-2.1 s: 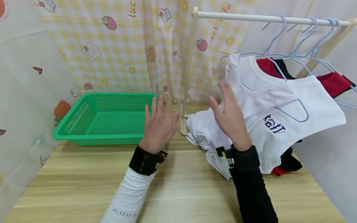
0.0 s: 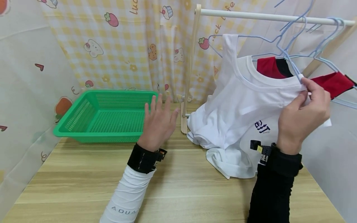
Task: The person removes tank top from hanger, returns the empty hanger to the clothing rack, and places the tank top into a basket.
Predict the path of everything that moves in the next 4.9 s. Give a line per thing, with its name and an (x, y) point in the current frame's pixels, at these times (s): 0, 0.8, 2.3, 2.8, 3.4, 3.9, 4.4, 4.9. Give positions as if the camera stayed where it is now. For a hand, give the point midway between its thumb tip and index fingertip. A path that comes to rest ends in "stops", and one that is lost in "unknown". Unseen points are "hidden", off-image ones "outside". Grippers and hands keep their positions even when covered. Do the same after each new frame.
plain white tank top: (234, 107) (233, 125) (197, 142) (197, 140) (194, 136) (190, 144) (185, 151) (185, 151)
light blue wire hanger: (268, 53) (247, 75) (207, 108) (215, 106) (224, 96) (221, 84) (235, 79) (263, 75)
left hand: (171, 102) (162, 86) (177, 105) (165, 100) (143, 91) (163, 105) (167, 108) (161, 106)
right hand: (306, 82) (305, 88) (212, 102) (225, 98) (251, 88) (251, 88) (263, 86) (287, 79)

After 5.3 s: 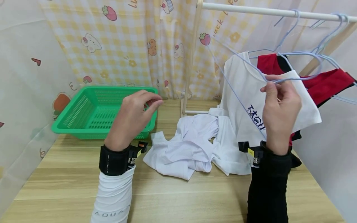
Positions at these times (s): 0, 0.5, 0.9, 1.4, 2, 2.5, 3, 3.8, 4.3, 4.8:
plain white tank top: (185, 149) (185, 149) (185, 149) (185, 149) (185, 149) (185, 149) (185, 149) (185, 149) (194, 148) (193, 147)
light blue wire hanger: (258, 85) (247, 64) (241, 47) (225, 54) (220, 60) (221, 64) stops
left hand: (159, 102) (157, 103) (160, 104) (158, 103) (160, 103) (163, 103) (167, 99) (204, 119) (203, 137) (197, 145)
right hand: (268, 76) (255, 52) (248, 27) (226, 34) (231, 34) (246, 26) (240, 74) (245, 81) stops

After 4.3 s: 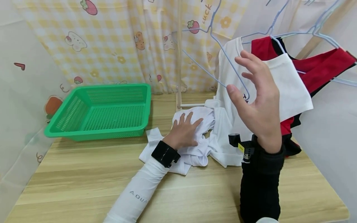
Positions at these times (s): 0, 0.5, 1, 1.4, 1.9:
plain white tank top: (189, 144) (188, 143) (185, 137) (184, 119) (155, 75)
left hand: (198, 131) (192, 139) (186, 127) (182, 103) (148, 51)

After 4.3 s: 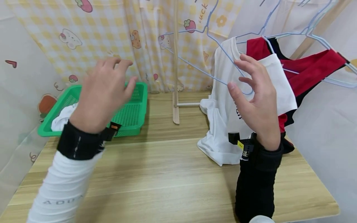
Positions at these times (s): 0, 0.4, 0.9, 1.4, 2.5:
white tank top with purple print: (231, 110) (231, 110) (231, 110) (231, 110) (246, 104)
left hand: (130, 70) (150, 82) (158, 87) (153, 89) (152, 90)
right hand: (233, 73) (228, 73) (223, 75) (236, 69) (267, 37)

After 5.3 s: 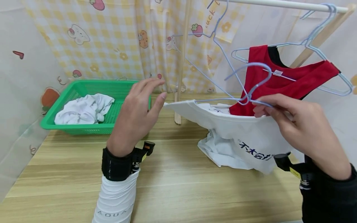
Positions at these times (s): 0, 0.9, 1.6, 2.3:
white tank top with purple print: (243, 135) (185, 127) (181, 134) (184, 127)
light blue wire hanger: (241, 107) (191, 75) (197, 94) (205, 93)
left hand: (163, 87) (128, 74) (151, 86) (138, 78)
right hand: (261, 107) (206, 77) (196, 91) (212, 89)

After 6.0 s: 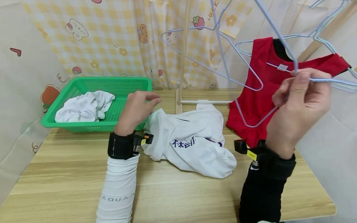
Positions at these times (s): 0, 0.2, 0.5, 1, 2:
light blue wire hanger: (265, 65) (293, 65) (313, 67) (284, 69) (236, 37)
right hand: (300, 70) (329, 73) (348, 78) (307, 62) (252, 10)

